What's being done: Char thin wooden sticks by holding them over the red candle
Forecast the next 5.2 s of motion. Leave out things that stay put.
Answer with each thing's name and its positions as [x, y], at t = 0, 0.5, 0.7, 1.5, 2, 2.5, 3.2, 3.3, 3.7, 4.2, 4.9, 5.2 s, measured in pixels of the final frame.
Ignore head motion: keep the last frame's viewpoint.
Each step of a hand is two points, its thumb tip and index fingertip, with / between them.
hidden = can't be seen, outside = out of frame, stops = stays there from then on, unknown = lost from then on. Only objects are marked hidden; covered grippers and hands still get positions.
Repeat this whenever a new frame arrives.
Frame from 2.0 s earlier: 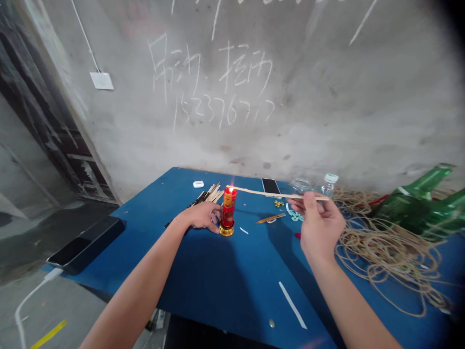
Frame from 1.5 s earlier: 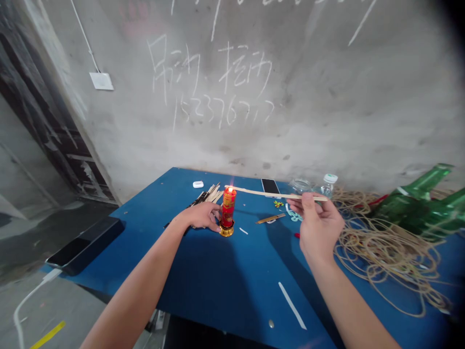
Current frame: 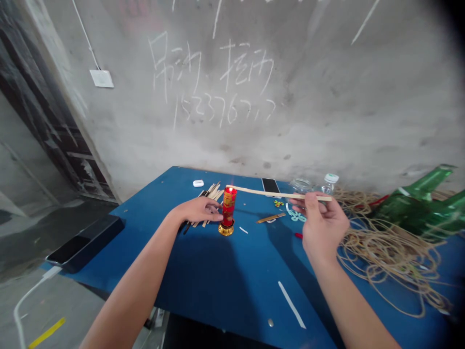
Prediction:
thin wooden stick: [278, 195] [274, 195] [271, 195] [266, 193] [264, 193] [261, 193] [256, 192] [255, 192] [252, 191] [248, 190] stops
left hand: [220, 220]/[224, 209] [216, 186]/[217, 182] [215, 186]/[216, 178] [220, 187]/[220, 181] [220, 186]/[220, 182] [219, 185]/[219, 181] [214, 183]/[213, 178] [213, 183]/[213, 178] [211, 182]/[210, 177] stops
right hand: [309, 194]/[309, 196] [303, 195]/[303, 198] [301, 196]/[301, 198] [294, 194]/[294, 196] [291, 195]/[292, 197] [291, 195]/[289, 193] [290, 195]/[283, 192] [289, 195]/[283, 192] [288, 196]/[281, 192] [286, 196]/[279, 192] [285, 197]/[277, 195] [284, 196]/[276, 196]

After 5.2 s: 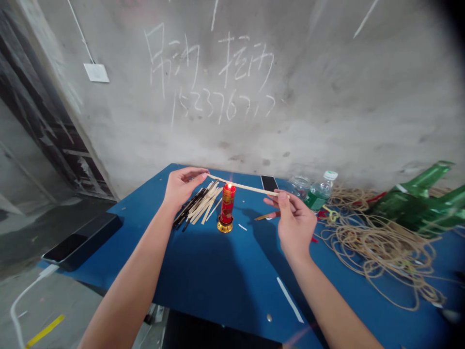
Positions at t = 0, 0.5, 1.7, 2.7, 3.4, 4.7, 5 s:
thin wooden stick: [245, 187] [242, 187] [237, 186] [235, 186] [234, 185] [230, 184] [230, 184]
left hand: [207, 176]/[208, 172] [205, 174]/[207, 170] [202, 171]/[204, 169] [199, 170]/[202, 167] [199, 169]/[201, 166] [197, 167]/[198, 164] [196, 167]/[198, 164]
right hand: [283, 193]/[275, 192] [280, 194]/[273, 193] [273, 194]/[267, 193] [269, 195]/[263, 194] [268, 196]/[261, 194] [264, 197]/[258, 194] [263, 197]/[257, 194]

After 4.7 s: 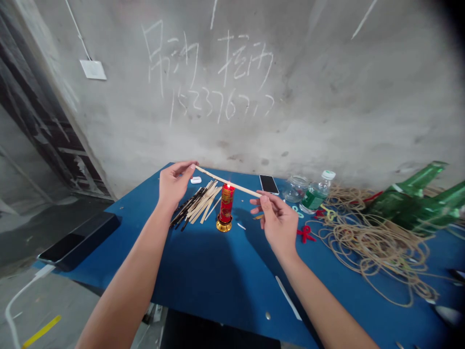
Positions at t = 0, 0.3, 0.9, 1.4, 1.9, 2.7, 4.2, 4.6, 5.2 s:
thin wooden stick: [230, 183] [230, 183] [228, 183] [226, 183] [224, 180] [219, 179] [214, 178] stops
left hand: [196, 166]/[197, 164] [195, 166]/[197, 163] [194, 165]/[195, 162] [192, 164]/[193, 161] [190, 163]/[191, 160] [187, 165]/[188, 161] [183, 163]/[182, 159] [181, 163]/[179, 160] [180, 162]/[178, 159]
right hand: [263, 196]/[257, 193] [263, 197]/[257, 193] [261, 197]/[256, 194] [259, 197]/[255, 193] [258, 193]/[254, 190] [252, 192]/[252, 193] [246, 191]/[245, 192] stops

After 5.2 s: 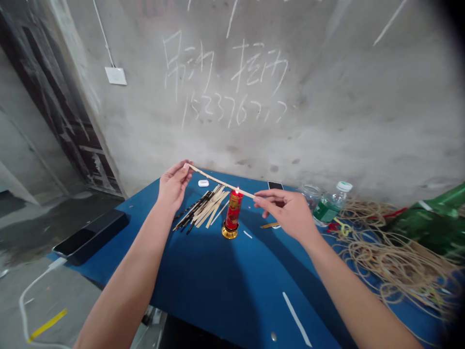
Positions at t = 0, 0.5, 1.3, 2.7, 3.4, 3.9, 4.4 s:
thin wooden stick: [222, 182] [221, 182] [216, 180] [211, 180] [210, 179] [207, 177] [207, 177]
left hand: [190, 165]/[188, 162] [189, 164]/[187, 162] [184, 163]/[181, 161] [180, 164]/[177, 161] [178, 164]/[177, 161] stops
right hand: [257, 198]/[256, 199] [259, 196]/[257, 197] [267, 190]/[263, 193] [277, 183]/[269, 190] [294, 176]/[276, 187] [298, 174]/[277, 186] [300, 174]/[278, 185]

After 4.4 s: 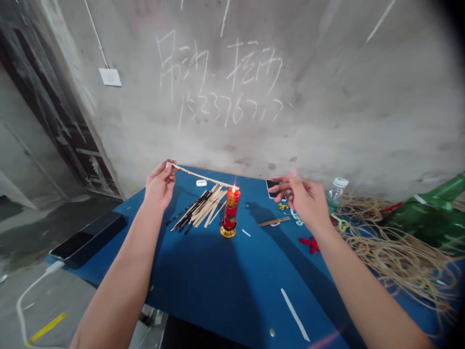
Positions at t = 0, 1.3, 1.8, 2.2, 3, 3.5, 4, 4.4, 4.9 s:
thin wooden stick: [203, 176] [217, 180] [219, 180] [219, 180] [218, 181] [217, 181] [216, 181] [219, 183] [223, 182]
left hand: [172, 164]/[170, 162] [184, 165]/[182, 164] [185, 166]/[183, 165] [185, 166]/[183, 165] [184, 165]/[183, 164] [183, 165]/[181, 163] [182, 165]/[180, 163] [186, 166]/[183, 164] [189, 165]/[186, 164]
right hand: [293, 171]/[273, 183] [297, 170]/[276, 185] [297, 169]/[276, 181] [296, 169]/[275, 182] [299, 168]/[276, 179] [301, 168]/[277, 179] [304, 166]/[279, 179] [306, 165]/[280, 179] [308, 166]/[280, 178]

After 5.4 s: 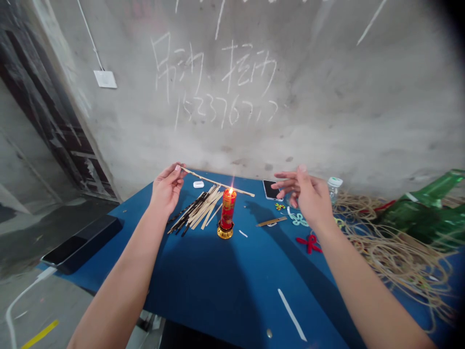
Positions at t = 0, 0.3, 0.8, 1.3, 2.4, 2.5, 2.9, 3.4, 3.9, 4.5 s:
thin wooden stick: [217, 183] [213, 183] [210, 180] [209, 181] [208, 180] [208, 180] [206, 181] [204, 183] [198, 181] [196, 180]
left hand: [182, 167]/[179, 165] [180, 167]/[176, 165] [177, 166]/[173, 165] [176, 166]/[173, 165] [174, 166]/[172, 165] [174, 166]/[172, 165] [173, 166]/[170, 165] [170, 165]/[168, 165] [166, 164]/[163, 164] [164, 164]/[161, 164]

